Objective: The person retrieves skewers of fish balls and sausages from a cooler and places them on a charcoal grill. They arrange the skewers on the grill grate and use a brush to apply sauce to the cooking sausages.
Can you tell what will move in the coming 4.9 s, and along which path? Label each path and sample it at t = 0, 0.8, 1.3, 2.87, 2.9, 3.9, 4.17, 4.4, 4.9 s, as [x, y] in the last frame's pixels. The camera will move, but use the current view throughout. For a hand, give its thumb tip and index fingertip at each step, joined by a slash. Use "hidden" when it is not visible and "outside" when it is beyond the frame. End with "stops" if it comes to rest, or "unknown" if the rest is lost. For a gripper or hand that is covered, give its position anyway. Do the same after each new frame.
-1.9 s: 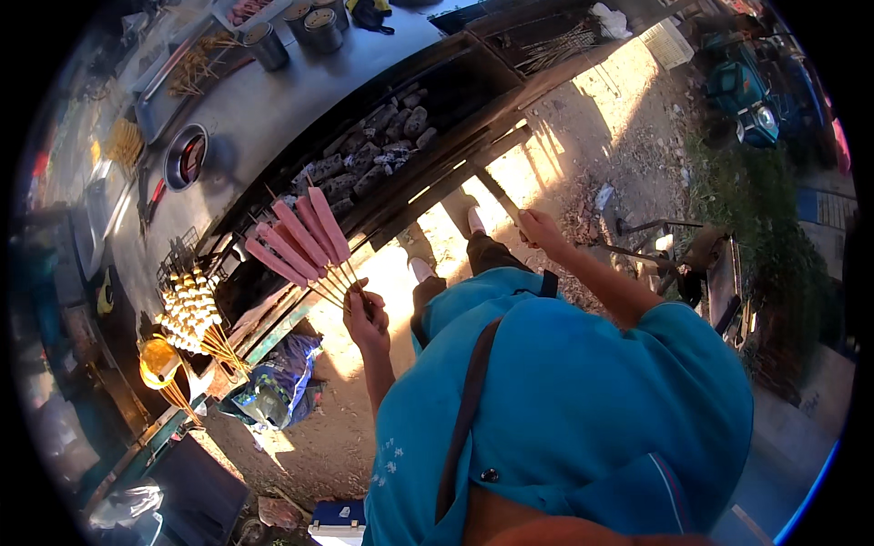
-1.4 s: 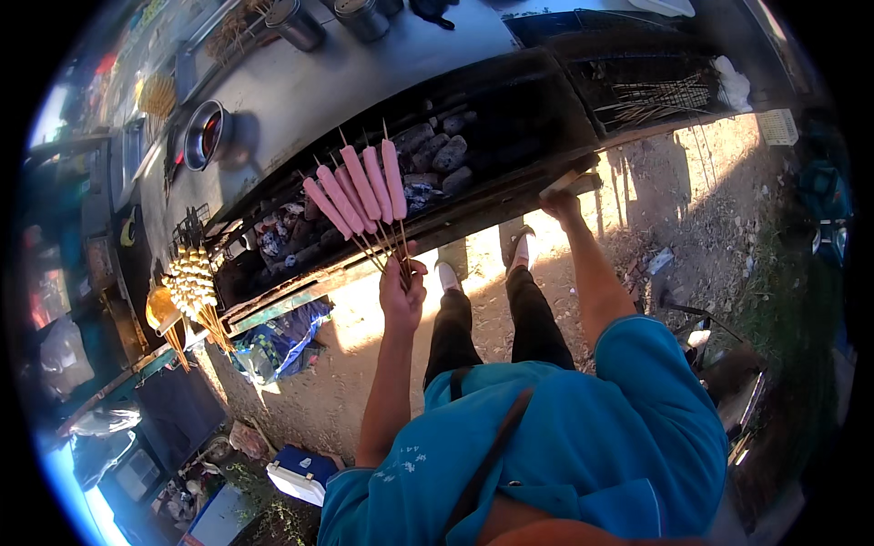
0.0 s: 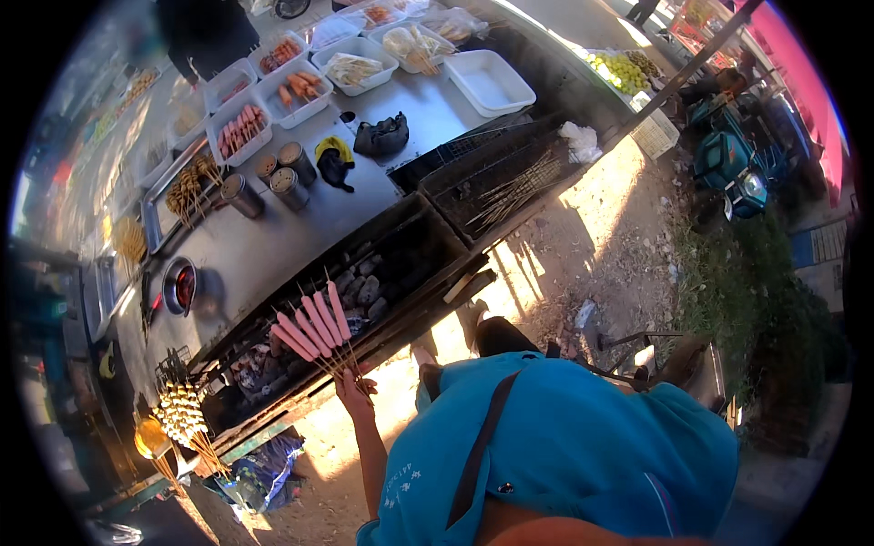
bunch of pink sausage skewers: [313, 326] [291, 370] [316, 327] stops
clear plastic bag of food skewers: [455, 23] [455, 23] [455, 23] [455, 23] [455, 23] [448, 31] [445, 39] stops
left hand: [344, 373]/[350, 367] [319, 418]/[299, 424] [434, 312]/[409, 303] [617, 114]/[610, 109] [614, 111]/[607, 107] [460, 50]/[447, 58] [447, 40]/[448, 43] [448, 43]/[448, 46] [464, 48]/[445, 59]
right hand: [562, 396]/[561, 398] [503, 51]/[496, 61] [779, 156]/[773, 177] [624, 88]/[621, 95] [622, 93]/[620, 99] [464, 16]/[459, 16] [459, 44]/[454, 42] [445, 33]/[440, 33] [393, 17]/[382, 11]

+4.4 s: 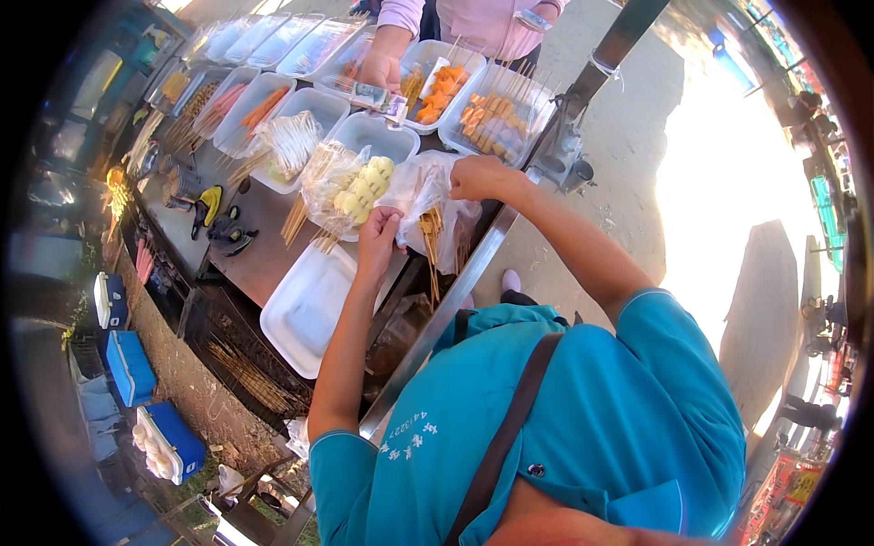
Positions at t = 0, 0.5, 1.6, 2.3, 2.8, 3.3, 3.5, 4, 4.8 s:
clear plastic bag of food skewers: [432, 205] [430, 211] [434, 212] [434, 207] [434, 211] [433, 191] [434, 179] [439, 189] [462, 174]
paper banknotes: [374, 97] [384, 105] [479, 212] [467, 222] [468, 234] [483, 154] [501, 128] [489, 151] [553, 130]
left hand: [397, 216]/[400, 218] [408, 244]/[378, 227] [414, 266]/[401, 239] [422, 246]/[420, 236] [406, 225]/[396, 209] [375, 184]/[373, 161] [383, 149]/[383, 125] [434, 154]/[433, 132] [433, 75]/[443, 55]
right hand: [451, 196]/[459, 188] [396, 112]/[387, 91] [480, 223]/[480, 211] [464, 224]/[465, 224] [461, 237]/[456, 224] [458, 128]/[457, 126] [462, 110]/[463, 111] [445, 138]/[444, 138] [465, 107]/[459, 99]

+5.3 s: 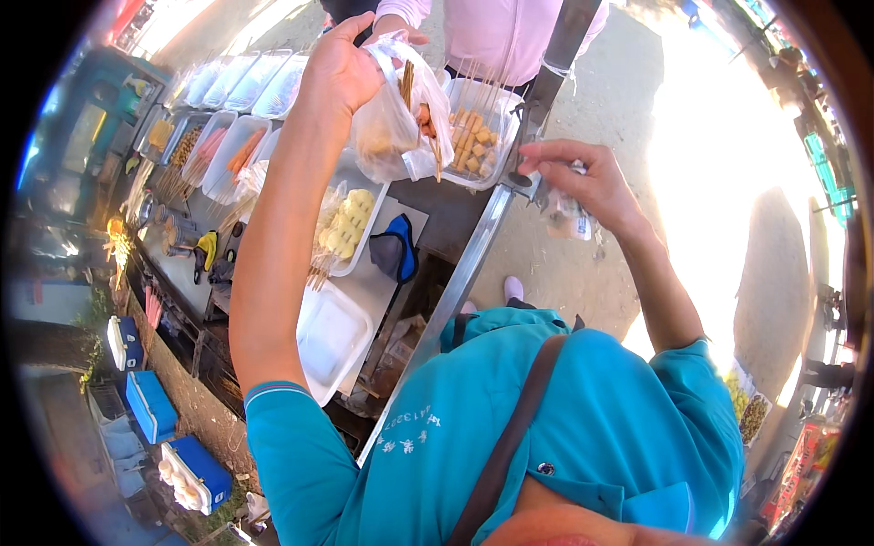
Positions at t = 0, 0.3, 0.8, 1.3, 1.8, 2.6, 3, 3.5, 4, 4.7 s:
clear plastic bag of food skewers: [402, 116] [390, 88] outside outside hidden hidden hidden hidden hidden hidden
paper banknotes: [565, 212] [578, 259] [551, 227] [455, 379] [428, 454] [339, 499] [253, 481] [239, 482] hidden hidden
left hand: [373, 18]/[380, 19] outside [366, 79]/[374, 67] [448, 383]/[432, 375] [437, 543]/[423, 539] outside/[345, 545] [279, 529]/[274, 527] [217, 474]/[218, 474] [185, 428]/[181, 420] [173, 331]/[160, 315]
right hand: [544, 166]/[526, 152] [555, 222]/[540, 209] [546, 180]/[526, 183] [449, 372]/[428, 361] [429, 448]/[434, 449] [340, 501]/[344, 491] [256, 486]/[258, 481] [239, 483]/[240, 477] [211, 434]/[216, 431] [180, 395]/[187, 394]

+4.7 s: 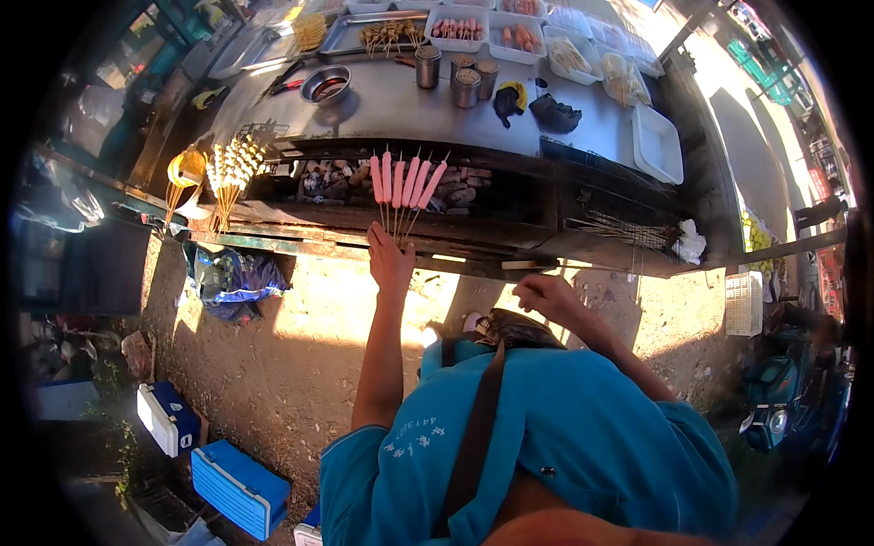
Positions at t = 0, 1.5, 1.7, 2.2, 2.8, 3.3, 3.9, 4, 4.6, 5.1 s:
bunch of pink sausage skewers: [406, 184] [399, 188] [391, 188] [369, 190] [365, 204] [367, 207] [368, 193] [368, 192] [357, 182] [358, 183]
bunch of pink sausage skewers: [457, 29] [457, 29] [457, 29] [457, 29] [457, 29] [456, 32] [461, 17] [466, 13] [482, 63] [428, 178]
left hand: [405, 245]/[373, 225] [405, 255]/[411, 254] [399, 258]/[405, 255] [376, 261]/[380, 265] [362, 277]/[367, 277] [363, 279]/[370, 279] [367, 265]/[379, 267] [370, 264]/[380, 267] [372, 245]/[383, 245] [361, 235]/[380, 236]
right hand: [515, 298]/[514, 299] [414, 247]/[416, 251] [405, 249]/[406, 254] [454, 92]/[461, 106] [436, 31]/[454, 23] [459, 55]/[450, 35] [471, 40]/[475, 31] [477, 37]/[480, 37] [494, 99]/[490, 106] [427, 231]/[426, 239]

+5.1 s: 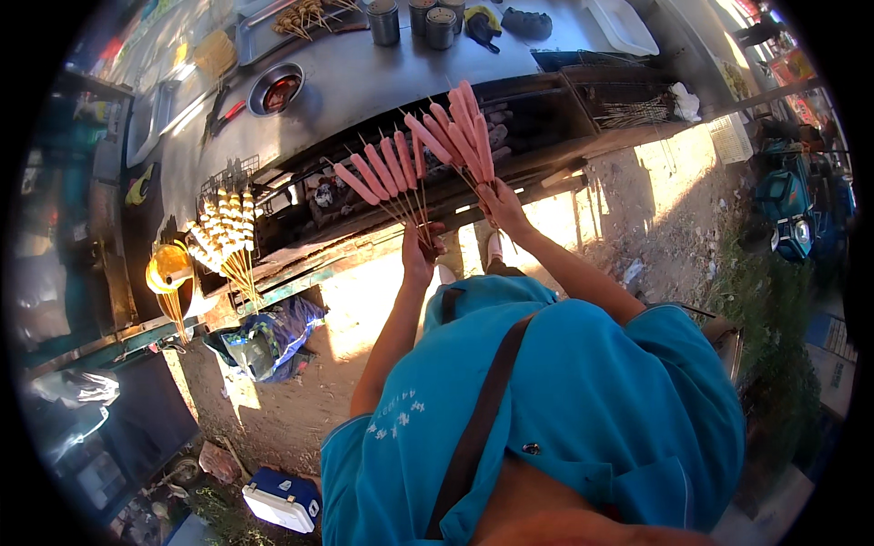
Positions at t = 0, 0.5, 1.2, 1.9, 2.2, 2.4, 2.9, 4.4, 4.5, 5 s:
bunch of pink sausage skewers: [456, 132] [455, 140] [458, 136] [467, 137] [467, 137] [467, 141] [471, 137] [485, 135] stops
left hand: [408, 222]/[426, 213] [475, 216]/[478, 209] [485, 223]/[490, 220] [481, 220]/[483, 221] [488, 215]/[490, 214] [489, 218]/[491, 215] [489, 214]/[490, 207] outside outside [353, 5]/[342, 9]
right hand: [481, 185]/[480, 194] [475, 192]/[474, 197] [484, 181]/[486, 186] [498, 184]/[500, 193] [505, 191]/[506, 198] [506, 193]/[505, 203] [518, 190]/[510, 194] [613, 260]/[612, 268] [610, 259]/[610, 267] [600, 250]/[598, 257]

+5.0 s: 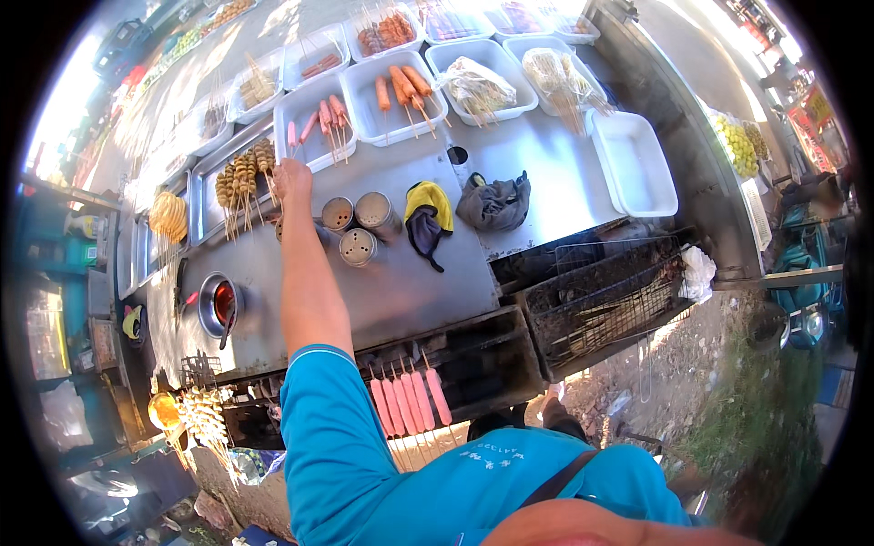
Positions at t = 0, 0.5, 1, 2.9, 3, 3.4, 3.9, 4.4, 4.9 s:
bunch of pink sausage skewers: [321, 120] [326, 116] [314, 110] [239, 464] [256, 443] [278, 404] [276, 404] [274, 407] [275, 399]
left hand: [295, 165]/[287, 165] [350, 133]/[336, 108] [317, 130]/[319, 136] [284, 505]/[290, 509] [290, 485]/[295, 487] [309, 446]/[314, 444] [301, 443]/[304, 442] [294, 446]/[299, 446] [293, 447]/[300, 445]
right hand: [559, 436]/[558, 440] [545, 428]/[544, 432] [540, 421]/[540, 425] unknown

